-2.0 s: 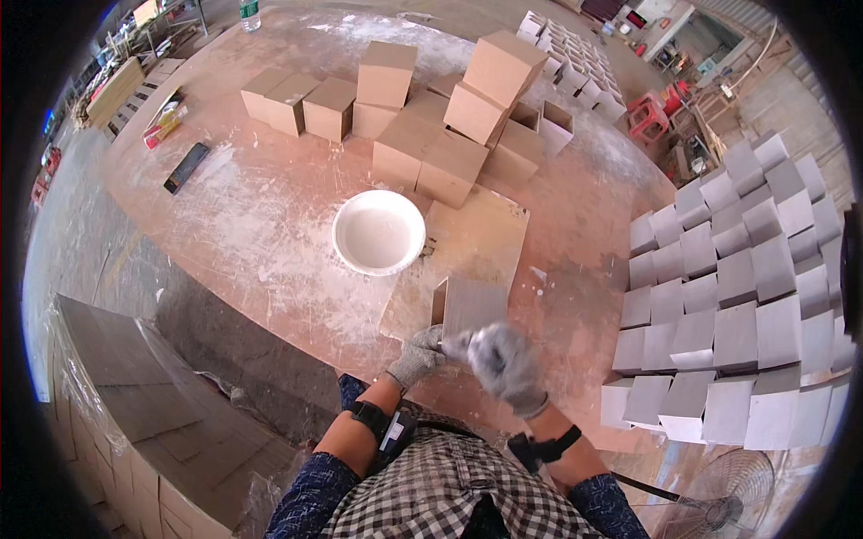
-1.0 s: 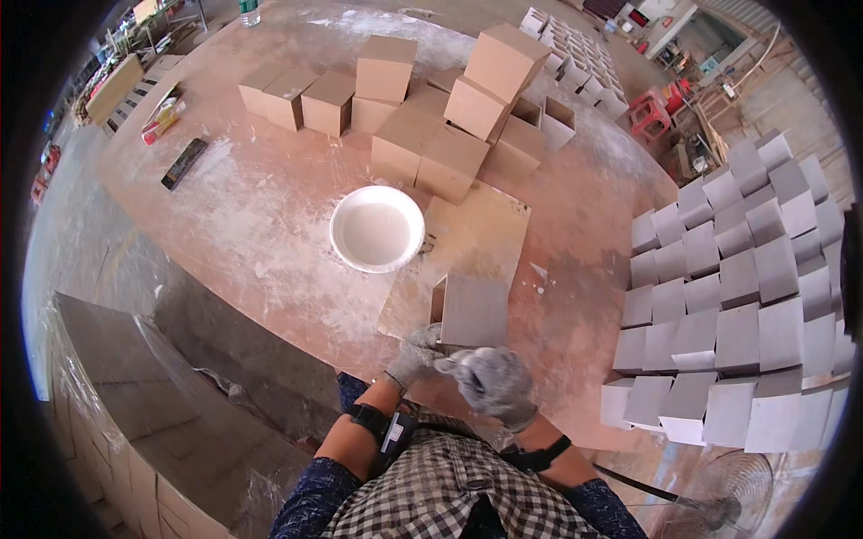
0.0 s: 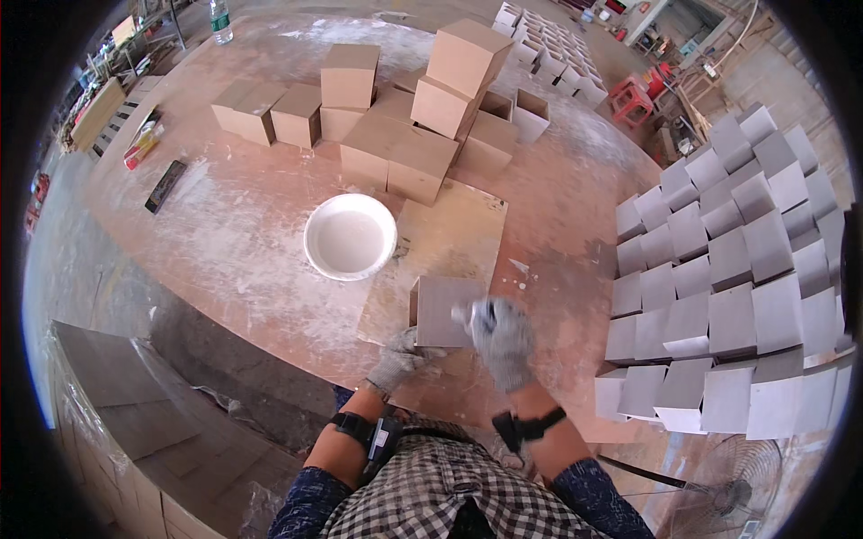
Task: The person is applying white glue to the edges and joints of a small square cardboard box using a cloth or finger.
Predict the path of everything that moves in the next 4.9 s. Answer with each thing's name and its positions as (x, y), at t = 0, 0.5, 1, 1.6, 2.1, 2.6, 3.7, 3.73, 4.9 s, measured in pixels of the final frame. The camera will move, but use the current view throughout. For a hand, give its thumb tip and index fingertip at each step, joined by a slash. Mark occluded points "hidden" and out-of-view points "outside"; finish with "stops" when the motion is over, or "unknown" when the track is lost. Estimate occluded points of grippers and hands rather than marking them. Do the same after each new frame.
small white glue-soaked cloth: (464, 314) (483, 340) (448, 330) (488, 350) (420, 337) (520, 384) (473, 333) (473, 335) (463, 273)
left hand: (436, 363)/(438, 345) (441, 360)/(443, 340) (440, 361)/(441, 336) (438, 359)/(443, 338) (434, 352)/(438, 333) (452, 333)/(451, 320) (433, 359)/(437, 340) (432, 360)/(438, 340) (435, 366)/(444, 342)
right hand: (473, 310)/(487, 315) (497, 332)/(510, 341) (443, 324)/(453, 331) (509, 354)/(512, 354) (410, 331)/(420, 328) (540, 389)/(540, 378) (469, 335)/(486, 328) (468, 337)/(485, 330) (461, 274)/(472, 272)

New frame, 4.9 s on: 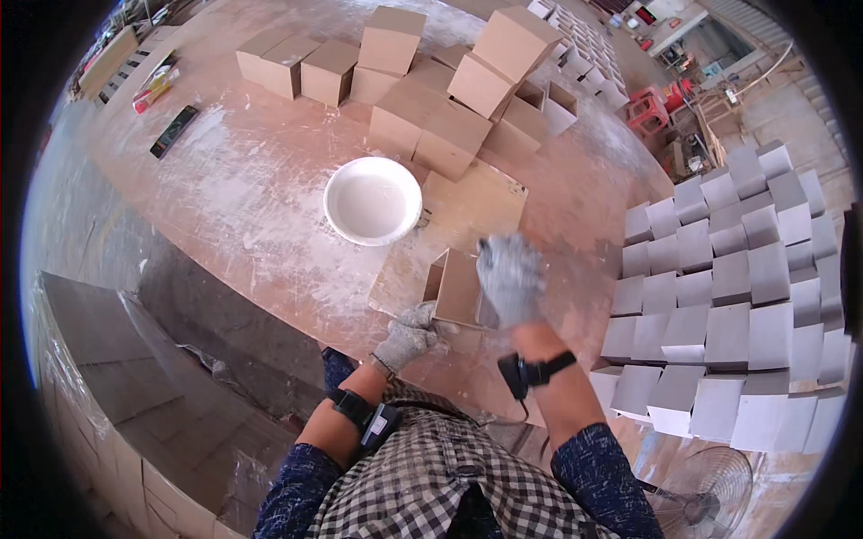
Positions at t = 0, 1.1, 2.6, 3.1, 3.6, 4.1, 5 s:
small open square cardboard box: (461, 288) (465, 291) (339, 326) (347, 324) (363, 318) (429, 299) (470, 291)
small white glue-soaked cloth: (485, 252) (514, 242) (411, 220) (445, 234) (408, 222) (519, 277) (480, 296)
left hand: (441, 343)/(454, 319) (443, 340)/(452, 312) (332, 380)/(335, 366) (335, 374)/(338, 358) (357, 372)/(360, 361) (408, 347)/(416, 335) (451, 336)/(461, 317)
right hand: (483, 253)/(494, 252) (531, 244)/(536, 246) (405, 222)/(410, 219) (446, 220)/(440, 228) (408, 214)/(418, 220) (526, 272)/(526, 272) (479, 274)/(491, 273)

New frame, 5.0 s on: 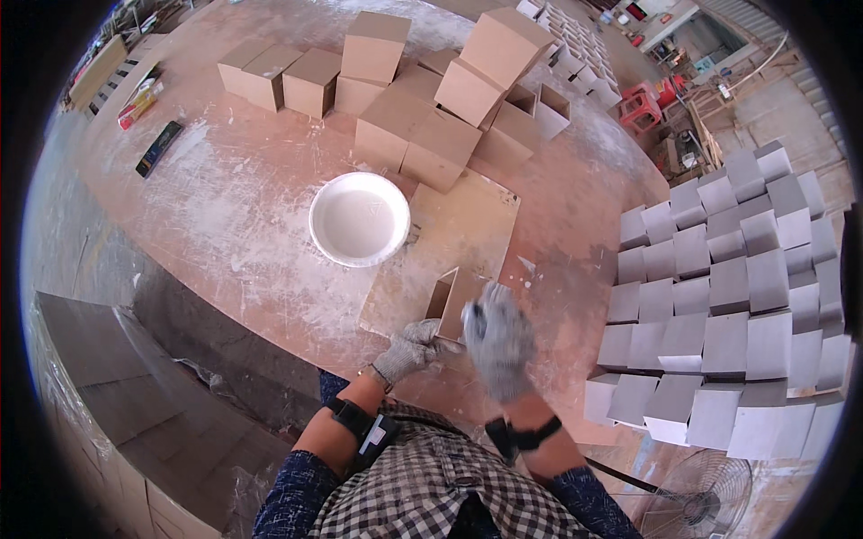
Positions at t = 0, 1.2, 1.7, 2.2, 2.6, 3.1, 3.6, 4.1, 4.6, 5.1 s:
small white glue-soaked cloth: (472, 317) (439, 319) (450, 293) (488, 274) (482, 304) (485, 297) (439, 363) (456, 256) (485, 284) (429, 379)
left hand: (444, 352)/(454, 332) (445, 358)/(449, 335) (445, 353)/(449, 329) (436, 340)/(443, 328) (433, 335)/(441, 327) (429, 333)/(436, 327) (437, 353)/(442, 337) (439, 353)/(443, 329) (441, 363)/(445, 333) (438, 344)/(443, 323)
right hand: (470, 294)/(483, 293) (439, 313)/(449, 306) (452, 296)/(460, 293) (493, 275)/(498, 277) (487, 309)/(497, 312) (484, 295)/(495, 298) (450, 365)/(457, 367) (459, 254)/(466, 258) (480, 280)/(481, 278) (443, 372)/(447, 366)

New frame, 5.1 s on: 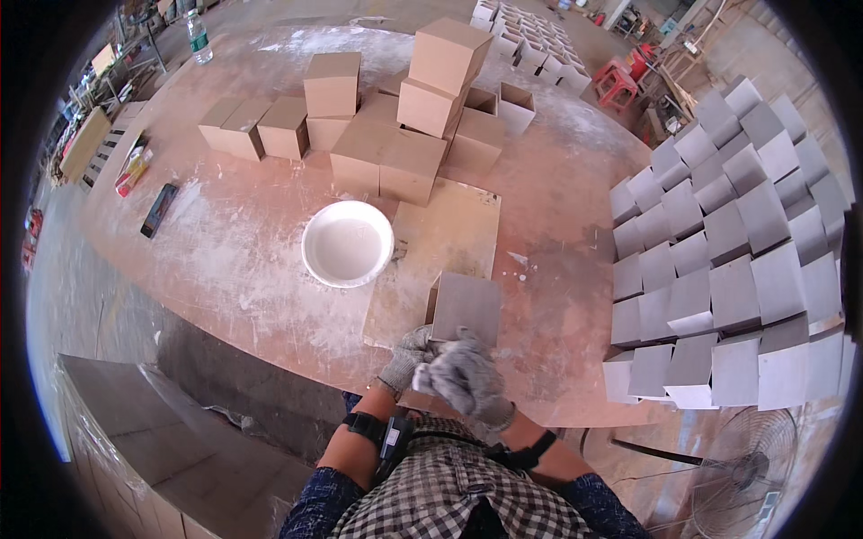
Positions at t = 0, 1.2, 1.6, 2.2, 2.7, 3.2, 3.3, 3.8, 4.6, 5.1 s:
small open square cardboard box: (464, 309) (463, 312) (435, 314) (463, 333) (416, 351) (303, 390) (304, 403) (309, 402) (382, 357) (412, 297)
small white glue-soaked cloth: (427, 379) (558, 337) (466, 295) (548, 297) (540, 321) (518, 319) (514, 321) (508, 324) (598, 394) (562, 358)
left hand: (443, 349)/(445, 329) (456, 335)/(458, 323) (465, 343)/(461, 328) (455, 342)/(450, 316) (342, 353)/(359, 315) (284, 423)/(295, 421) (288, 419)/(298, 418) (288, 420)/(297, 419) (330, 349)/(334, 325) (348, 277)/(368, 263)
right hand: (440, 370)/(443, 364) (580, 340)/(575, 339) (484, 294)/(485, 306) (565, 305)/(564, 296) (551, 320)/(550, 315) (532, 314)/(529, 320) (525, 314)/(522, 320) (526, 311)/(514, 308) (626, 374)/(610, 368) (583, 350)/(574, 343)

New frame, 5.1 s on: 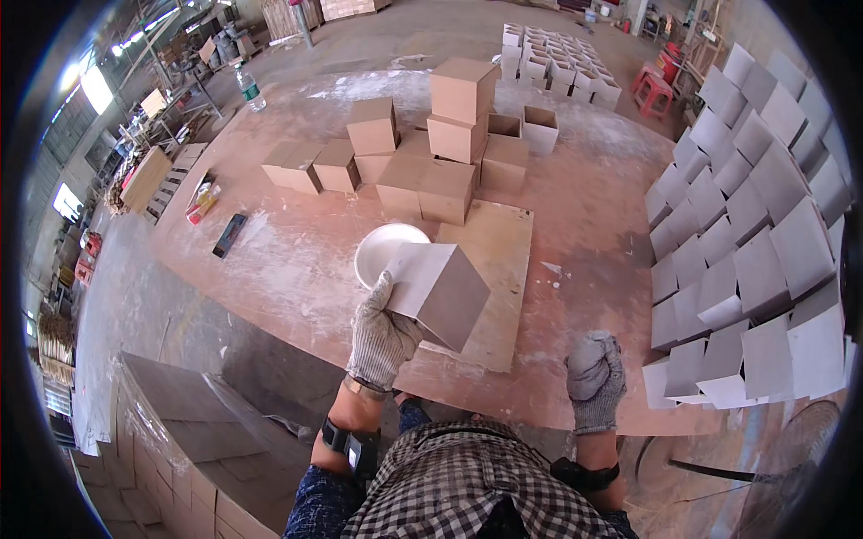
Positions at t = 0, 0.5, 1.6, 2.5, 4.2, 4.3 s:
small open square cardboard box: (437, 294) (451, 300) (501, 311) (499, 313) (490, 308) (489, 309)
small white glue-soaked cloth: (587, 354) (581, 358) (558, 354) (508, 363) (547, 341) (542, 319)
left hand: (382, 275)/(401, 267) (434, 276)/(443, 276) (492, 353)/(499, 324) (489, 353)/(492, 343) (482, 353)/(483, 338) (478, 347)/(482, 324)
right hand: (608, 346)/(599, 340) (599, 351)/(588, 345) (571, 349)/(570, 346) (510, 352)/(514, 357) (567, 334)/(561, 338) (544, 317)/(552, 317)

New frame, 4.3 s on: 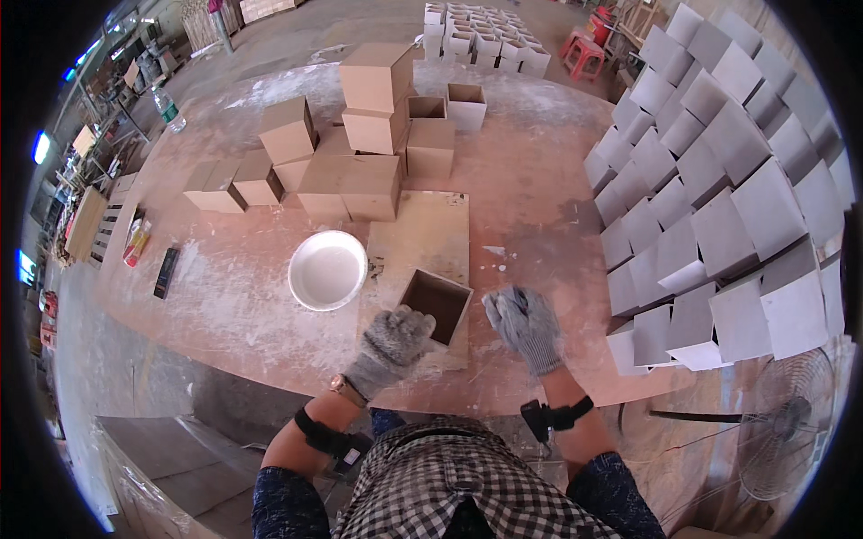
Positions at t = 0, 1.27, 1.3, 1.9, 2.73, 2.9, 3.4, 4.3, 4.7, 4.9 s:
small open square cardboard box: (434, 309) (425, 316) (431, 316) (435, 324) (435, 324) (422, 315) (439, 329) stops
small white glue-soaked cloth: (492, 307) (499, 338) (501, 337) (453, 318) (454, 391) (481, 377) (502, 327) (467, 285) (484, 380) (519, 381)
left hand: (430, 350)/(430, 326) (456, 358)/(446, 328) (469, 358)/(456, 324) (417, 364)/(417, 351) (421, 362)/(419, 348) (420, 353)/(418, 340) (437, 363)/(432, 333) (441, 370)/(446, 356) (442, 372)/(442, 354) (430, 372)/(437, 350)
right hand: (494, 305)/(503, 305) (508, 332)/(506, 344) (516, 327)/(513, 337) (457, 315)/(465, 313) (465, 380)/(470, 383) (485, 375)/(486, 375) (502, 325)/(505, 318) (463, 287)/(475, 288) (489, 375)/(496, 375) (520, 379)/(523, 380)

